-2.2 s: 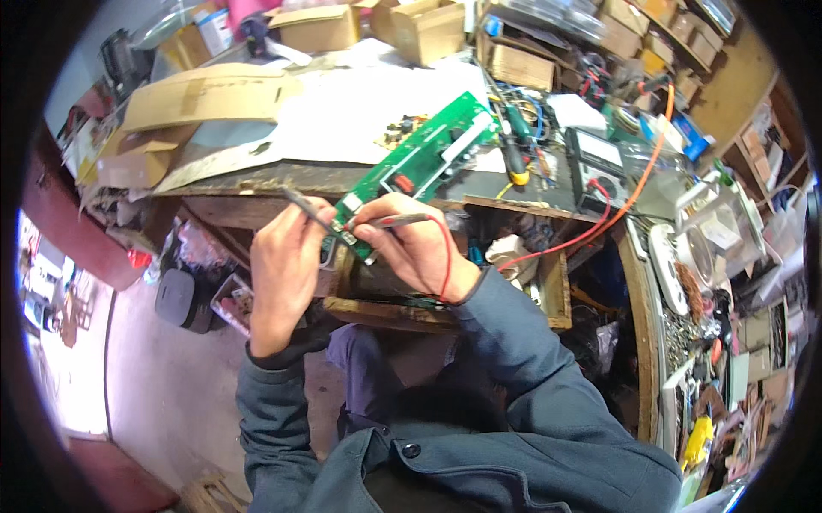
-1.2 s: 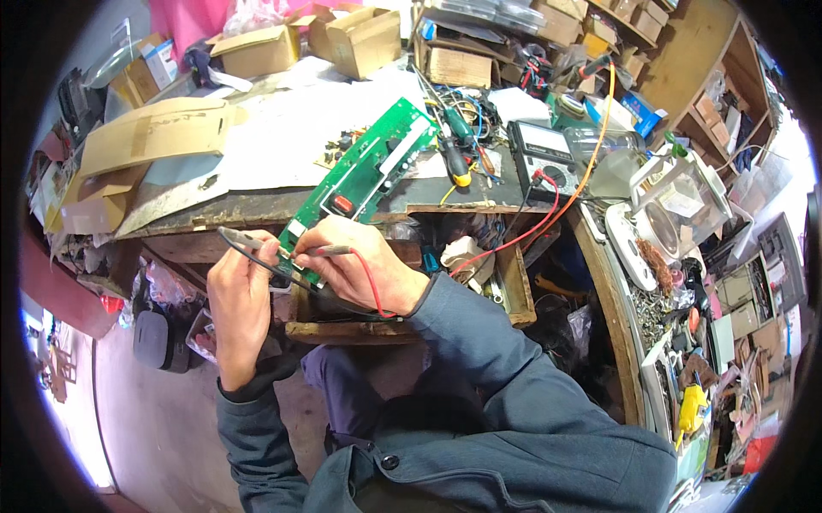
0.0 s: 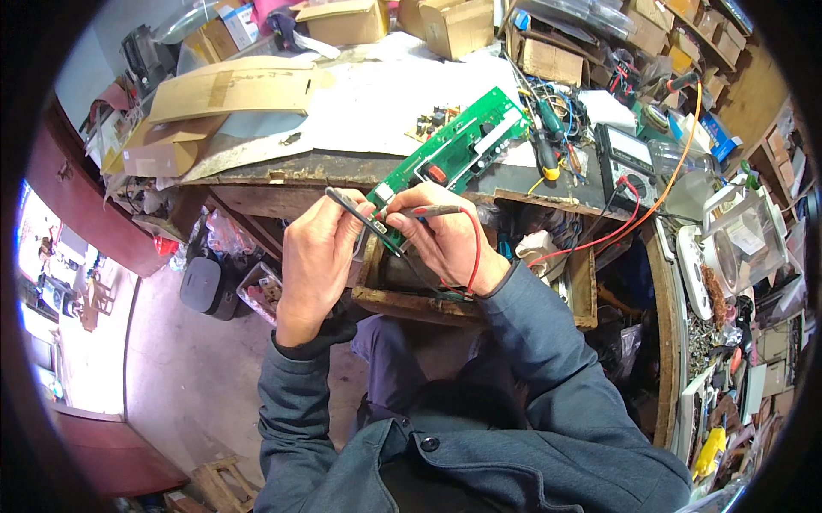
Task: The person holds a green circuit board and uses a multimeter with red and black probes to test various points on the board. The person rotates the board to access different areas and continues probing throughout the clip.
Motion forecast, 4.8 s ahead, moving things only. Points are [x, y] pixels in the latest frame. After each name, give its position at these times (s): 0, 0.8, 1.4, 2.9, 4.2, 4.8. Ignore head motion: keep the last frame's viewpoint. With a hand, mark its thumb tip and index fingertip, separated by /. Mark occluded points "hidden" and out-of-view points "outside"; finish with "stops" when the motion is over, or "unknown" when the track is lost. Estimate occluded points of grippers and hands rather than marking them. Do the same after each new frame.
black multimeter probe: [348, 204] [335, 195] [330, 197] [335, 200] [339, 201] [329, 197]

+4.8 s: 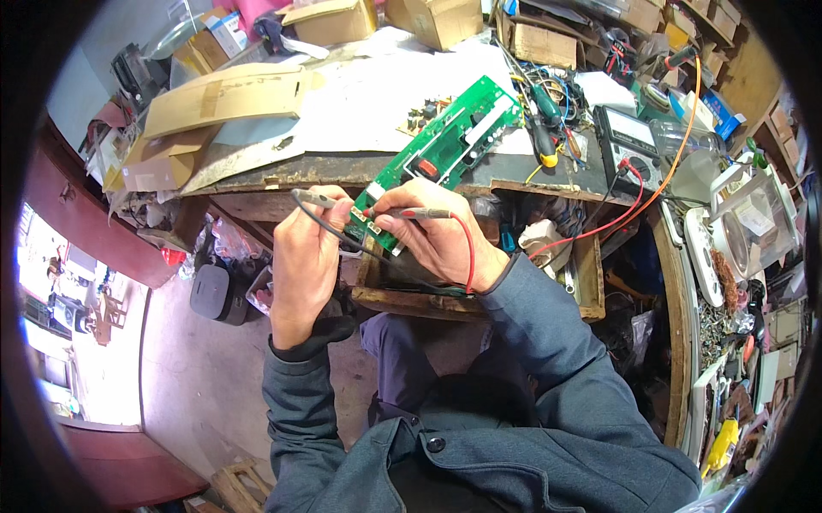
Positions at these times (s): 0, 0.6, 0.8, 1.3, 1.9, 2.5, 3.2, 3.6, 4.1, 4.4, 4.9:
red multimeter probe: [416, 213] [415, 216] [404, 219] [437, 204] [446, 193] [437, 195] [437, 198] [432, 201] [433, 203] [431, 203] [414, 207]
black multimeter probe: [320, 200] [335, 196] [323, 202] [332, 197] [335, 188] [324, 190] [344, 190] [344, 192] [344, 196] [344, 197] [333, 203]
left hand: [345, 200]/[343, 202] [353, 202]/[347, 200] [346, 203]/[344, 204] [350, 193]/[348, 199] [355, 191]/[338, 199] [355, 198]/[354, 202] [364, 202]/[359, 203] [363, 205]/[357, 204] [364, 208]/[358, 209] stops
right hand: [384, 222]/[380, 208] [381, 227]/[383, 213] [379, 227]/[377, 212] [390, 215]/[391, 202] [402, 205]/[400, 201] [397, 207]/[398, 202] [396, 213]/[398, 206] [392, 213]/[397, 208] [390, 217]/[395, 213] stops

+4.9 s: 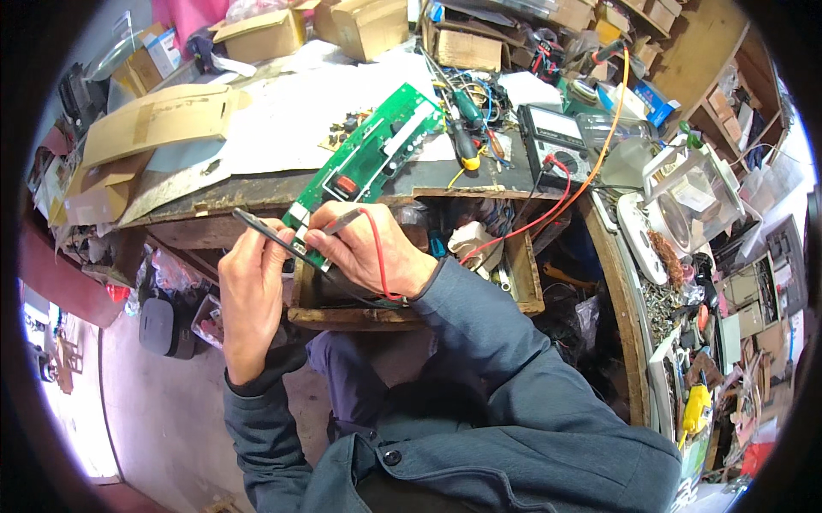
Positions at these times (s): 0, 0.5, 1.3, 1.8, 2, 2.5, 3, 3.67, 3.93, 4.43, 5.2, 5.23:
red multimeter probe: [338, 223] [388, 192] [389, 187] [381, 193] [384, 195] [398, 201] [393, 206] [434, 172] [458, 137] [433, 152] [432, 154] [429, 158]
black multimeter probe: [259, 227] [267, 227] [249, 221] [226, 249] [281, 254] [300, 262] [304, 254] [303, 260] [295, 264] [296, 272] [339, 279] [339, 278]
left hand: [286, 234]/[281, 232] [288, 234]/[286, 233] [278, 228]/[276, 226] [252, 225]/[255, 212] [316, 232]/[312, 220] [320, 237]/[317, 217] [320, 238]/[319, 219] [320, 240]/[318, 221] [318, 241]/[315, 223] [317, 239]/[313, 220] [345, 244]/[352, 222] [346, 245]/[352, 223]
right hand: [311, 238]/[317, 230] [349, 195]/[349, 202] [370, 196]/[363, 175] [356, 200]/[358, 182] [356, 197]/[355, 172] [367, 187]/[362, 206] [356, 194]/[355, 208] [398, 161]/[396, 163] [434, 128]/[430, 123] [409, 143]/[406, 159] [406, 144]/[403, 159] [402, 148]/[399, 161]

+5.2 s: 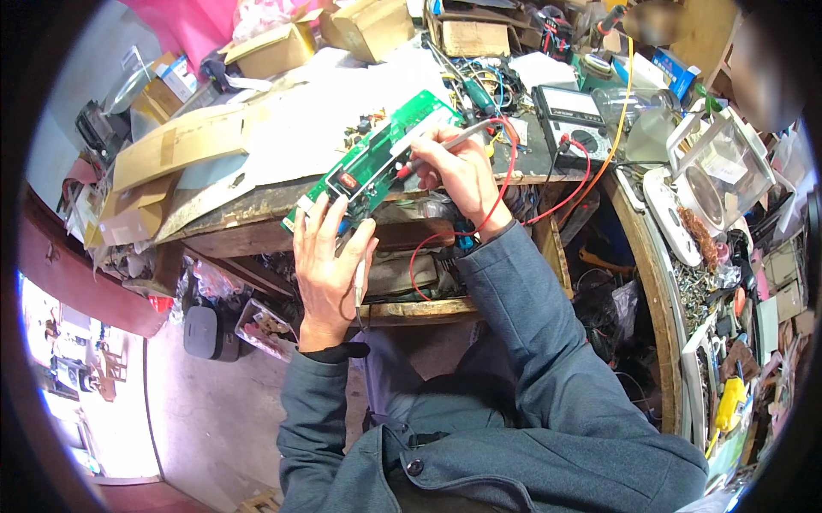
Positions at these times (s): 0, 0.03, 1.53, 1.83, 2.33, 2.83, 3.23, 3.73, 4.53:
green circuit board: [370, 165] [370, 165] [374, 164] [372, 163] [362, 168] [369, 162] [381, 162] [388, 157] [351, 178]
red multimeter probe: [442, 146] [440, 150] [413, 176] [415, 178] [442, 141] [424, 171] [488, 120] [480, 123] [489, 114]
black multimeter probe: [361, 276] [361, 275] [355, 292] [357, 292] [352, 288] [383, 261] [449, 185] [458, 194] [490, 191]
left hand: [366, 242]/[370, 221] [367, 243]/[369, 221] [358, 254]/[360, 236] [363, 255]/[362, 237] [357, 244]/[355, 225] [388, 234]/[389, 214] [358, 229]/[308, 168] [350, 231]/[305, 181] [314, 251]/[297, 218]
right hand: [415, 139]/[414, 154] [411, 143]/[411, 156] [382, 185]/[384, 190] [385, 187]/[387, 196] [426, 138]/[404, 130] [398, 196]/[399, 176] [479, 124]/[483, 107] [481, 132]/[481, 111] [506, 127]/[498, 106]

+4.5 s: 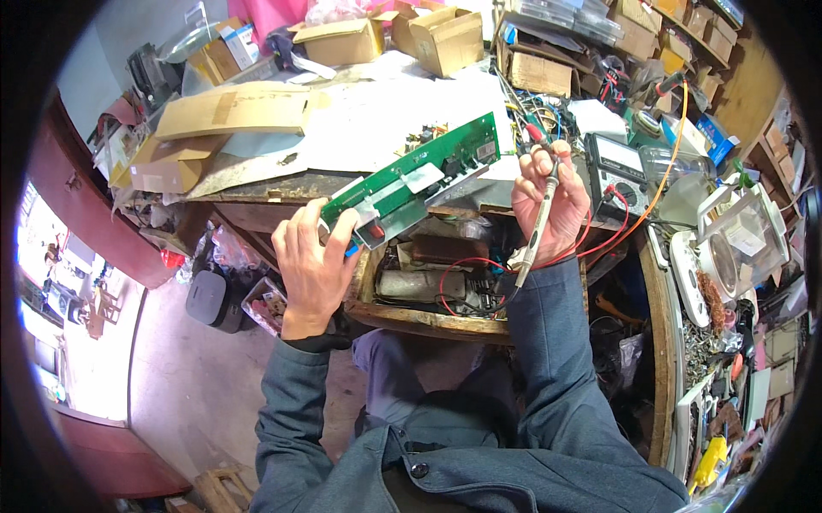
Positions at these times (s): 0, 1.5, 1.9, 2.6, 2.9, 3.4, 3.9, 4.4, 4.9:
green circuit board: [408, 183] [401, 177] [401, 175] [392, 175] [377, 175] [395, 181] [417, 215] [412, 253] [395, 256]
red multimeter probe: [552, 154] [545, 169] [535, 166] [493, 187] [462, 193] [569, 177] [528, 176] [493, 197] [480, 218]
black multimeter probe: [539, 224] [480, 196] [466, 183] [456, 178] [432, 188] [553, 152] [546, 158] [476, 180] [469, 197]
left hand: [354, 245]/[351, 209] [348, 248]/[323, 208] [347, 248]/[323, 209] [345, 247]/[319, 208] [333, 240]/[312, 197] [342, 245]/[303, 195] [352, 266]/[331, 211] [341, 278]/[350, 222] [328, 285]/[332, 230]
right hand: [565, 169]/[562, 148] [521, 152]/[522, 139] [511, 151]/[514, 143] [491, 166]/[492, 147] [463, 191]/[450, 175] [540, 151]/[546, 142] [578, 154]/[527, 140] [471, 187]/[457, 176] [457, 198]/[446, 198]

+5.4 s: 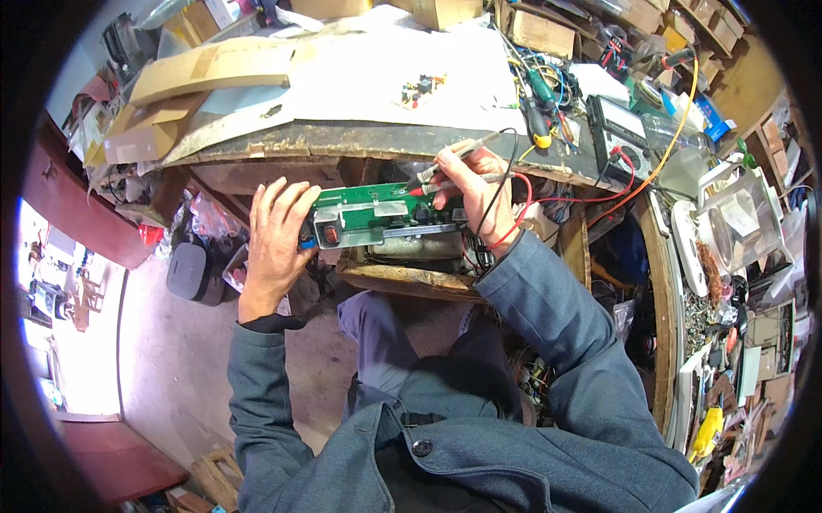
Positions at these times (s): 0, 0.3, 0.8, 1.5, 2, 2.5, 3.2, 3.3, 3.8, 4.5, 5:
red multimeter probe: [457, 182] [457, 181] [463, 181] [452, 190] [450, 188] [452, 187] [471, 171] [472, 171] [446, 192] [437, 196] [433, 194]
black multimeter probe: [459, 154] [456, 154] [457, 162] [453, 156] [452, 155] [453, 154] [473, 143] [474, 143] [446, 159] [436, 163] [430, 165]
right hand: [441, 152]/[436, 162] [439, 152]/[433, 160] [434, 170]/[423, 155] [431, 167]/[425, 165] [432, 167]/[426, 165] [433, 167]/[426, 164] [462, 145]/[451, 145] [461, 145]/[449, 144] [425, 170]/[418, 166] [416, 174]/[411, 172] [412, 177]/[407, 176]

